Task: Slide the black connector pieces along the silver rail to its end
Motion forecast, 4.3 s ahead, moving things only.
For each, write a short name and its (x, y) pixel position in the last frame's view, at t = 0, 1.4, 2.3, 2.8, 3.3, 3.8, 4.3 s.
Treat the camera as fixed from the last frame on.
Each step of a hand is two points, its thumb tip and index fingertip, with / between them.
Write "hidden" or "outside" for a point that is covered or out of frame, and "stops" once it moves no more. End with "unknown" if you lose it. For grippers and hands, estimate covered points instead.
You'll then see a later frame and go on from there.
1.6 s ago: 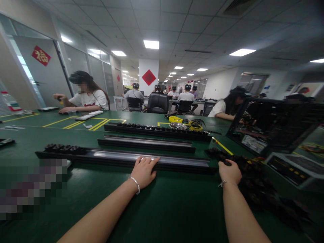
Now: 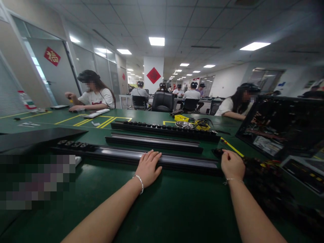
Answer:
left hand: (160, 167)/(162, 154) (98, 146)/(94, 144) (105, 147)/(96, 142) (104, 147)/(97, 144) (104, 147)/(99, 145) stops
right hand: (226, 154)/(222, 151) (198, 159)/(194, 156) stops

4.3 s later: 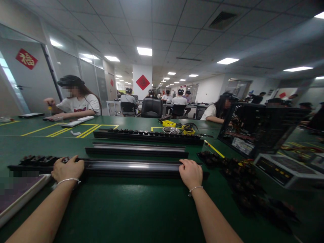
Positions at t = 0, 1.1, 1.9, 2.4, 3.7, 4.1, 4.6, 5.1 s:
black connector piece: (65, 160) (66, 161) (67, 160) (68, 160) (73, 160) stops
left hand: (82, 158)/(78, 156) (80, 158)/(79, 157) (80, 160)/(80, 157) (81, 160)/(81, 157) (84, 160)/(85, 156) (86, 160)/(86, 157) (89, 160)/(87, 156) (91, 160)/(87, 156)

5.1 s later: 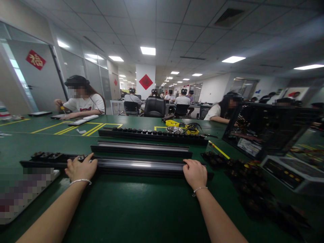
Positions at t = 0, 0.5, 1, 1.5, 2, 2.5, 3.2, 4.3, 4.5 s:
black connector piece: (82, 159) (83, 158) (84, 158) (85, 158) (86, 159) (87, 159) (88, 159) stops
left hand: (96, 158)/(92, 154) (95, 158)/(92, 154) (96, 158)/(93, 154) (97, 157)/(94, 153) (98, 157)/(95, 153) (98, 157)/(97, 155) stops

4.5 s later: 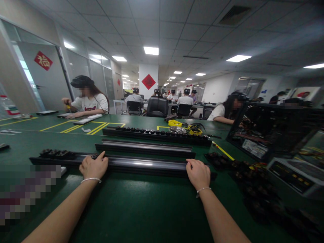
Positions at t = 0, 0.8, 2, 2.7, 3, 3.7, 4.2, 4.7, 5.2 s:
black connector piece: (94, 157) (95, 156) (99, 157) (99, 157) (99, 157) (102, 157) (104, 157) stops
left hand: (105, 157)/(103, 152) (104, 157)/(103, 152) (109, 157)/(108, 153) (109, 157)/(108, 153) (109, 158)/(109, 153) (110, 158)/(110, 154) (112, 158)/(112, 154) stops

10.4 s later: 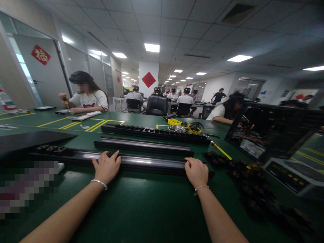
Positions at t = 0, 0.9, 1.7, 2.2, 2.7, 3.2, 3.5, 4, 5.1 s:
black connector piece: (110, 155) (111, 155) (112, 155) (112, 155) (112, 155) (113, 155) (113, 155) (115, 155) (121, 157)

